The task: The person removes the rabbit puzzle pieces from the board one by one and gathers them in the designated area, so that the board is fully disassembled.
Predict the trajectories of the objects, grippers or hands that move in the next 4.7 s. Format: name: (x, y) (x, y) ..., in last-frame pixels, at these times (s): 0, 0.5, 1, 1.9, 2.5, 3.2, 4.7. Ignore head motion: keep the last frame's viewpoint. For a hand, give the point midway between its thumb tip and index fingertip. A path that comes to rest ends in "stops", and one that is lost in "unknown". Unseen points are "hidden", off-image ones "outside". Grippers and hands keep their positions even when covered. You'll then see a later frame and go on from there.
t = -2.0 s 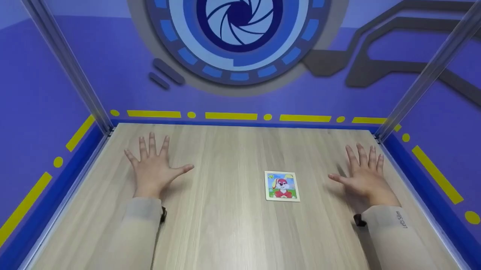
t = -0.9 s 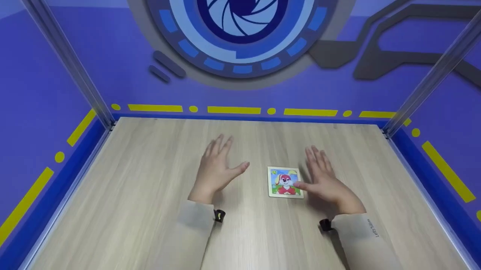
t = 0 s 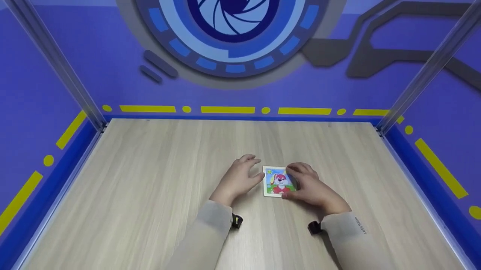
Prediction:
blue and green puzzle piece: (270, 173) (270, 173) (270, 173) (270, 173) (265, 181) (265, 179) (206, 162)
left hand: (265, 169) (266, 179) (268, 183) (268, 184) (269, 183) (268, 181) (210, 163)
right hand: (286, 183) (282, 188) stops

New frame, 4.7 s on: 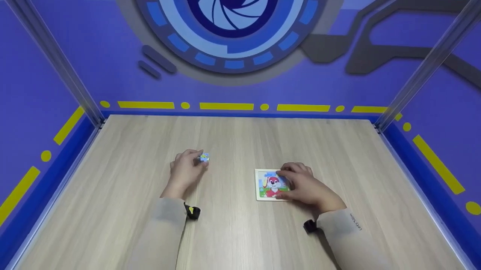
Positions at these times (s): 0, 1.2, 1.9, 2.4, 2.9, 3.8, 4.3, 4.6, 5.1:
left hand: (208, 159) (210, 156) (262, 155) (270, 175) (269, 181) (270, 182) (270, 182) (271, 181) (271, 176)

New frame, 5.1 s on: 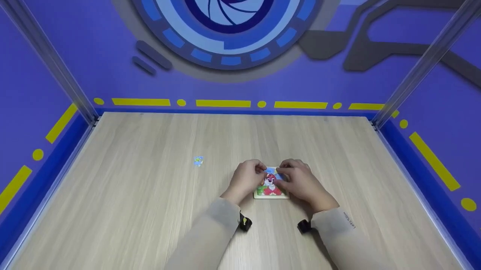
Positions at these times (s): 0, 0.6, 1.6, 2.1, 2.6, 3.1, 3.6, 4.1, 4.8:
blue and red puzzle piece: (270, 172) (252, 159) (216, 158) stops
left hand: (268, 174) (251, 161) (215, 159) (212, 157) (222, 154) (256, 155) (272, 165) (275, 179) (277, 180)

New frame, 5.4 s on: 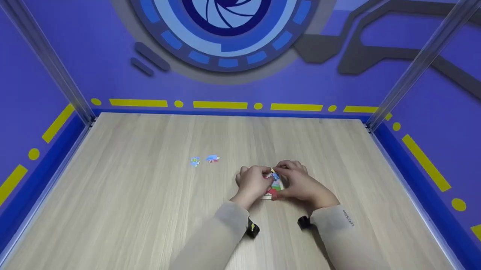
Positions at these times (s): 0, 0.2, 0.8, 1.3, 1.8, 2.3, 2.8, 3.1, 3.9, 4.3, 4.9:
blue and yellow puzzle piece: (274, 173) (275, 175) (273, 173) (273, 173) (268, 170) (248, 158) (235, 157) stops
left hand: (275, 176) (276, 176) (276, 175) (276, 176) (268, 172) (249, 161) (236, 160) (234, 161) (247, 161) (260, 169) (259, 184)

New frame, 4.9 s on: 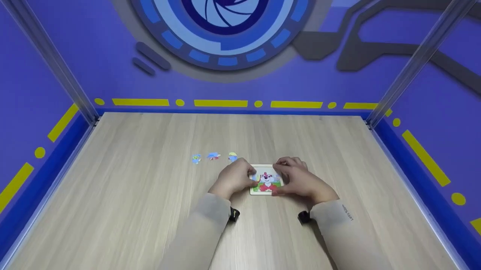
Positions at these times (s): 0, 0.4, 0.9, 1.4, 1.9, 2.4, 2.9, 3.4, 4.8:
blue puzzle piece with cream rabbit ear: (256, 178) (256, 178) (256, 178) (256, 178) (256, 177) (256, 178) (256, 177) (245, 170) (197, 174)
left hand: (259, 181) (260, 182) (260, 183) (259, 183) (259, 183) (258, 184) (258, 183) (248, 173) (199, 178)

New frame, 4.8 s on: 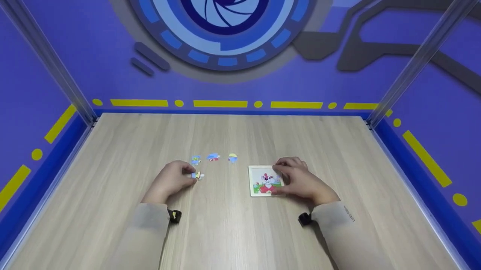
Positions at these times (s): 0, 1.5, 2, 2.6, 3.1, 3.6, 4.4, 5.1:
left hand: (199, 179) (266, 175) (267, 184) (267, 184) (268, 184) (268, 184) (266, 181) (264, 174)

